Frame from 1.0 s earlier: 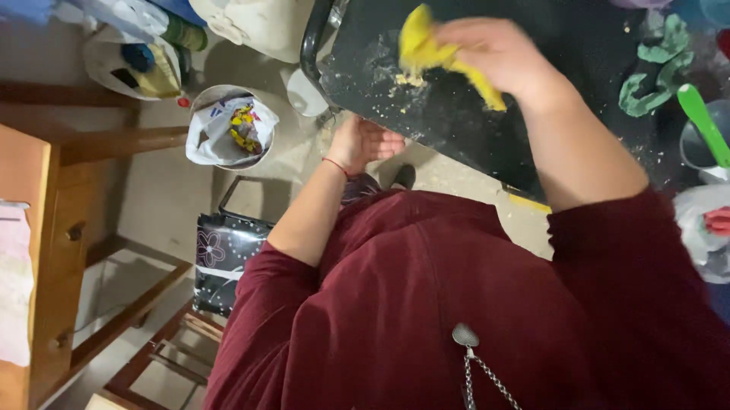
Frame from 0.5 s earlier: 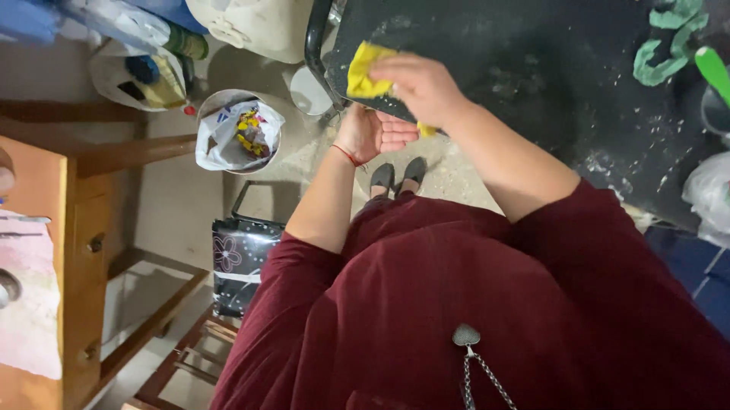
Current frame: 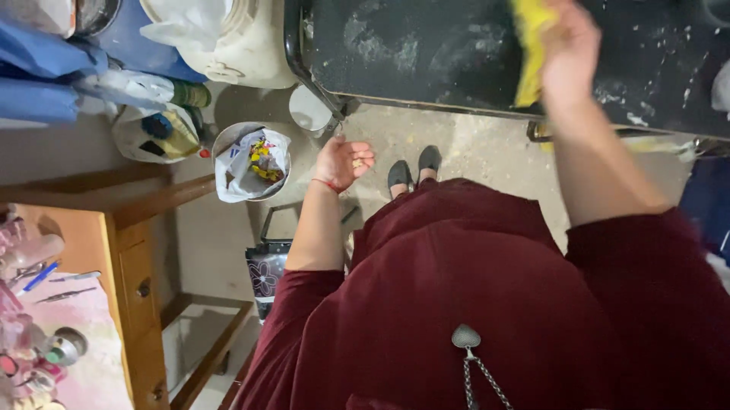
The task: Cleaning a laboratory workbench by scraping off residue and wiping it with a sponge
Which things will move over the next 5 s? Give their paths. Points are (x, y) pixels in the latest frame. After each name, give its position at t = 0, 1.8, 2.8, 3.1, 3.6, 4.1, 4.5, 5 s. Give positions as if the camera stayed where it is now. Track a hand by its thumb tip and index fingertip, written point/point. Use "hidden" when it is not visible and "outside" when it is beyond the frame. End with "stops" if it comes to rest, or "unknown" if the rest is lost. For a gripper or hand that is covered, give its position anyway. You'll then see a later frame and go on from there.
yellow sponge cloth: (532, 43) outside outside outside outside outside (662, 196) (654, 193)
left hand: (345, 134)/(368, 145) (702, 151)/(698, 162) outside outside outside (727, 177)/(706, 167) (517, 184)/(507, 159) (451, 249)/(437, 229)
right hand: (532, 24)/(534, 3) outside/(729, 267) outside outside outside outside (683, 197)/(675, 183) (551, 133)/(550, 119)

